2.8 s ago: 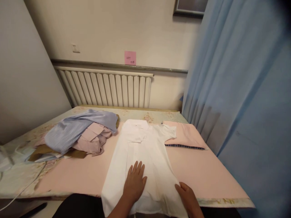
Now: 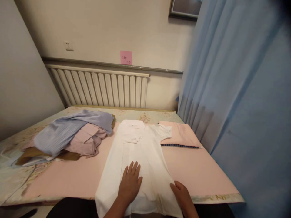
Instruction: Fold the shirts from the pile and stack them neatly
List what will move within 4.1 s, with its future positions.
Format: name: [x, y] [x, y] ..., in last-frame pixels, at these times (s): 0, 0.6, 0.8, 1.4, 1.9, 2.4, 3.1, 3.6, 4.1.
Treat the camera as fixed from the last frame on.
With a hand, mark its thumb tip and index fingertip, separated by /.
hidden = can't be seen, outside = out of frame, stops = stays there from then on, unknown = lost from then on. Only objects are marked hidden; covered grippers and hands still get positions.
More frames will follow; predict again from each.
right hand: [171, 184]/[172, 189] [171, 184]/[171, 189] [171, 184]/[171, 189] [168, 170]/[165, 164] [145, 166]/[144, 156] [152, 161]/[152, 153] [159, 169]/[157, 161] [170, 166]/[169, 160] [171, 180]/[170, 183]

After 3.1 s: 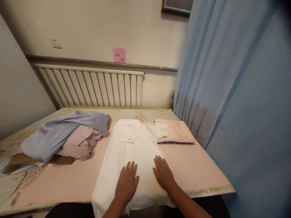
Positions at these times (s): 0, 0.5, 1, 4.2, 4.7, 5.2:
white short-sleeved shirt: [133, 162] [133, 163] [134, 163] [123, 164] stops
right hand: [155, 168]/[154, 159] [167, 163]/[165, 158] [168, 178]/[166, 181] [140, 193]/[140, 193] [146, 214]/[144, 212] [154, 200]/[151, 202]

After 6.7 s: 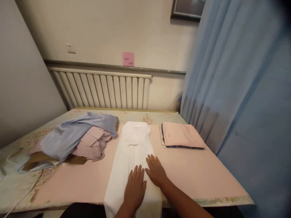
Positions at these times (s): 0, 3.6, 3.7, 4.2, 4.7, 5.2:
white short-sleeved shirt: [134, 166] [135, 158] stops
right hand: [147, 169]/[146, 158] [149, 124]/[149, 124] [148, 126]/[149, 124] [139, 133]/[141, 129] [135, 144]/[136, 138] [133, 150]/[134, 142]

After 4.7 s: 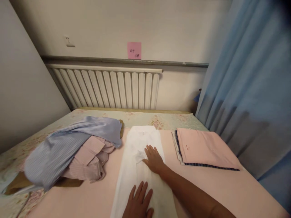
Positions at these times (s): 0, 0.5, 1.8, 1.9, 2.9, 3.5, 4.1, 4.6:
white short-sleeved shirt: [143, 179] [143, 179] [144, 193] [146, 195] [150, 200] [154, 203] [154, 205] [154, 201]
left hand: [148, 206]/[153, 190] [148, 207]/[153, 191] outside unknown
right hand: [143, 158]/[144, 148] [142, 168]/[143, 155] outside outside outside outside outside outside

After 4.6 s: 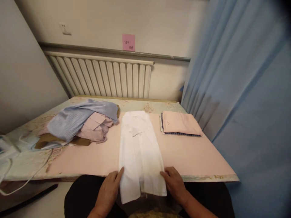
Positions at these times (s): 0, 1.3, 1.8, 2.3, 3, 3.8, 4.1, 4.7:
white short-sleeved shirt: [140, 152] [139, 146] [138, 139] [139, 143] [139, 146] stops
left hand: [114, 182]/[123, 169] [125, 162]/[129, 160] [124, 146]/[128, 147] [120, 157]/[121, 159] [118, 163]/[119, 163] [118, 167]/[118, 164] [117, 169]/[117, 165] [145, 152]/[146, 143]
right hand: [166, 175]/[160, 173] [159, 152]/[158, 155] [154, 140]/[155, 144] [161, 152]/[159, 152] [164, 155]/[162, 152] [165, 157]/[163, 154] stops

